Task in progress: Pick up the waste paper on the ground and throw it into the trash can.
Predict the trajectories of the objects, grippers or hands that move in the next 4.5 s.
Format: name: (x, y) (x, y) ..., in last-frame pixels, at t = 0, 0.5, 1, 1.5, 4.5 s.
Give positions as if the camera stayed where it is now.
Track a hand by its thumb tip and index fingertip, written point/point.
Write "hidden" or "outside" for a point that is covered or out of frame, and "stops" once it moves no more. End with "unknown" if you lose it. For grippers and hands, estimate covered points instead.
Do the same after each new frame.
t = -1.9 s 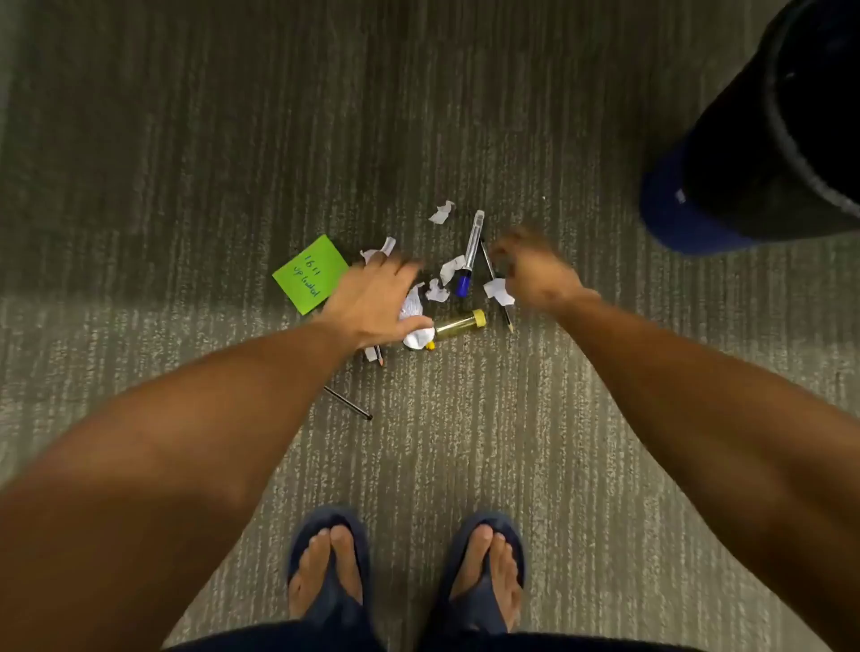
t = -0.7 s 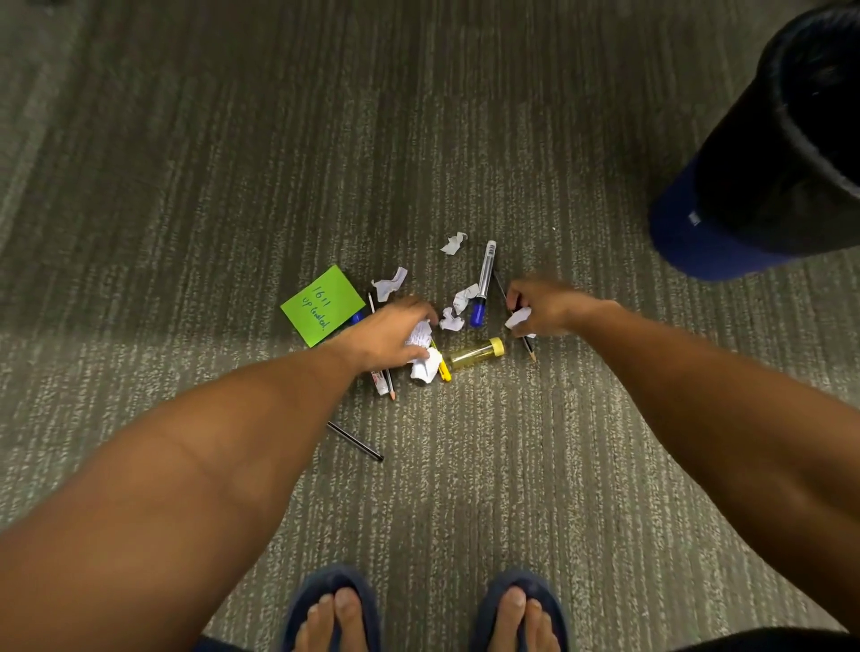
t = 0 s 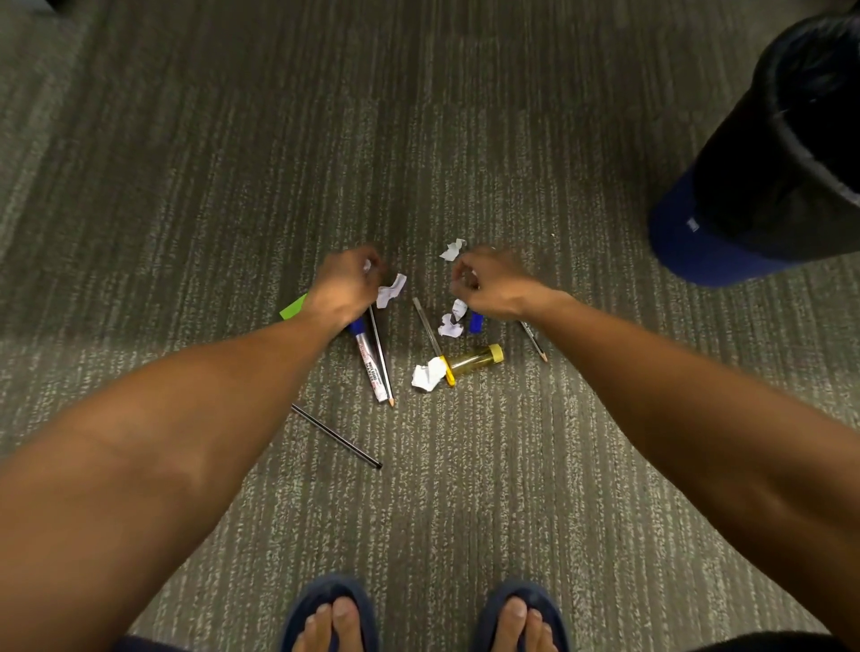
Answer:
crumpled white paper scraps: (453, 320) (446, 317) (465, 285) (485, 254) hidden
left hand: (374, 269)/(381, 273) (399, 309)/(384, 276) (383, 292)/(378, 297) (400, 299)/(414, 302) outside
right hand: (451, 288)/(454, 281) (437, 330)/(444, 282) (453, 306)/(447, 300) (484, 242)/(469, 242) outside

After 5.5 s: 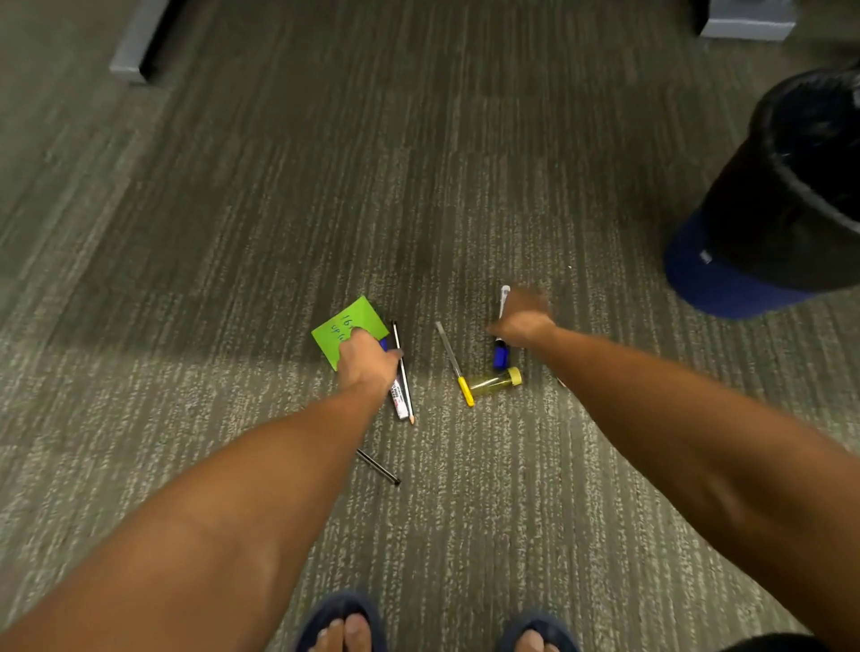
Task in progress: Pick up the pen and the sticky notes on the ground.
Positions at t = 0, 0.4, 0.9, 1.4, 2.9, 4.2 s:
green sticky note pad: (348, 329) (348, 329) (348, 329) (348, 329) (348, 329) (362, 320)
blue-capped marker with red print: (395, 387) (384, 372) (383, 341) (386, 342) (311, 396) (349, 293)
blue-capped marker with black print: (503, 327) (529, 273) (553, 300) (529, 314) (471, 286) (491, 339)
clear tube with yellow cap: (496, 382) (496, 382) (496, 382) (496, 382) (496, 382) (497, 352)
yellow-capped pen: (454, 363) (454, 363) (454, 363) (454, 363) (501, 344) (470, 340)
dark striped pencil: (539, 345) (539, 345) (539, 345) (547, 348) (462, 264) (474, 333)
dark striped pencil: (403, 374) (403, 374) (403, 374) (395, 375) (308, 376) (349, 284)
thin black pen: (375, 465) (375, 465) (375, 465) (375, 465) (344, 445) hidden
left hand: (402, 350)/(373, 351) (393, 349)/(375, 349) (413, 347)/(388, 361) (398, 356)/(384, 362) (342, 407)/(326, 412) (383, 331)/(327, 301)
right hand: (493, 323)/(505, 315) (529, 290)/(533, 283) (540, 319)/(556, 316) (539, 332)/(543, 337) (466, 295)/(473, 308) (486, 365)/(499, 347)

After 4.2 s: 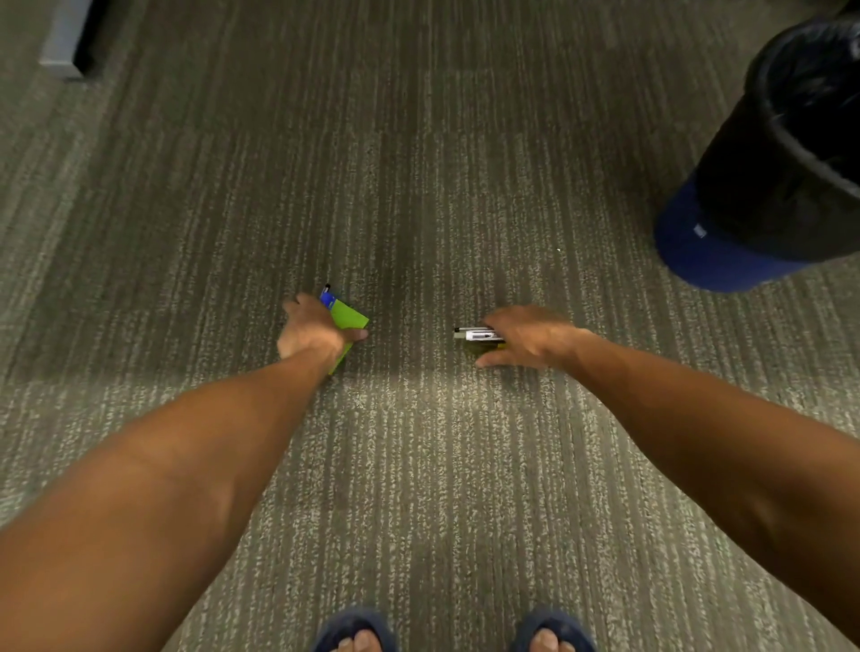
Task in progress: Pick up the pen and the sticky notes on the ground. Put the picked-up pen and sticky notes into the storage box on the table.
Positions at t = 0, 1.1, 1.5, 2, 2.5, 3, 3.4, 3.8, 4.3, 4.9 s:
green sticky note pad: (345, 324) (324, 61) hidden hidden hidden hidden hidden hidden hidden hidden
blue-capped marker with red print: (327, 301) outside hidden hidden hidden hidden hidden hidden hidden hidden
blue-capped marker with black print: (482, 335) (534, 113) hidden hidden hidden hidden hidden hidden hidden hidden
yellow-capped pen: (461, 336) (533, 61) hidden hidden hidden hidden hidden hidden hidden hidden
left hand: (369, 334)/(307, 307) (358, 50)/(319, 63) unknown
right hand: (479, 361)/(491, 340) (525, 135)/(542, 142) unknown

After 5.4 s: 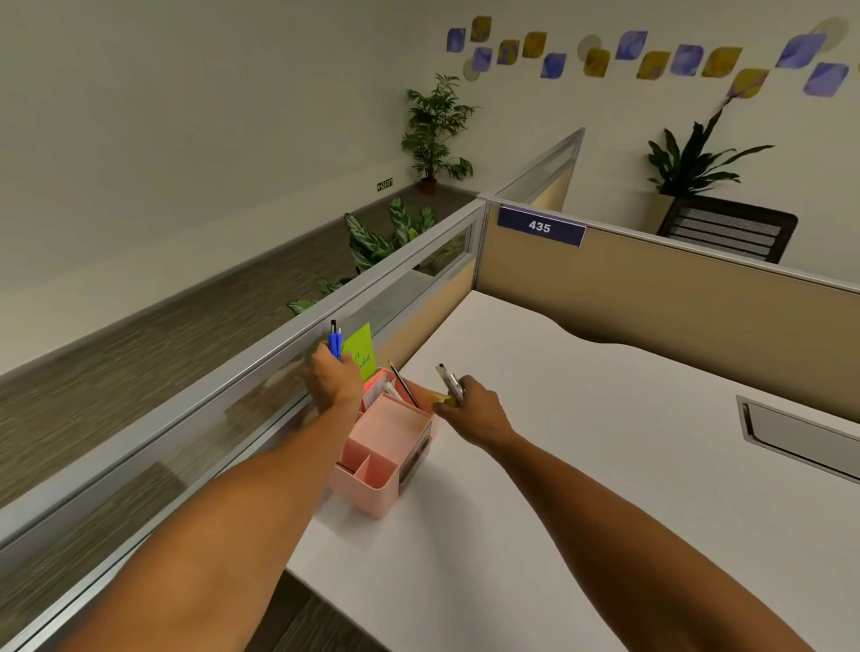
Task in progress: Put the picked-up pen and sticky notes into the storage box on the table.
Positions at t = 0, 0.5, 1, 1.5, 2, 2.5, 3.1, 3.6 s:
green sticky note pad: (359, 352) (366, 354) (369, 366) (373, 373) stops
blue-capped marker with red print: (335, 347) (340, 347) (341, 352) (328, 349) (325, 395) (352, 414) stops
blue-capped marker with black print: (450, 384) (434, 373) (436, 358) (426, 357) (416, 385) (393, 414) (382, 417) (375, 437)
clear tube with yellow cap: (442, 401) (418, 400) stops
thin black pen: (337, 328) (338, 326) (346, 344) (343, 396) (342, 412) (335, 422) stops
left hand: (349, 352)/(336, 351) (355, 352)/(342, 350) (361, 368)/(345, 366) (351, 346)/(342, 349) (356, 372)/(351, 366) (350, 370)/(350, 366) (358, 363)/(354, 342) (366, 351)/(367, 344)
right hand: (433, 402)/(450, 393) (422, 392)/(436, 386) (428, 367)/(435, 373) (411, 353)/(408, 364) (398, 360)/(393, 377) (376, 378)/(374, 378) (352, 401)/(355, 409) (367, 397)/(356, 414)

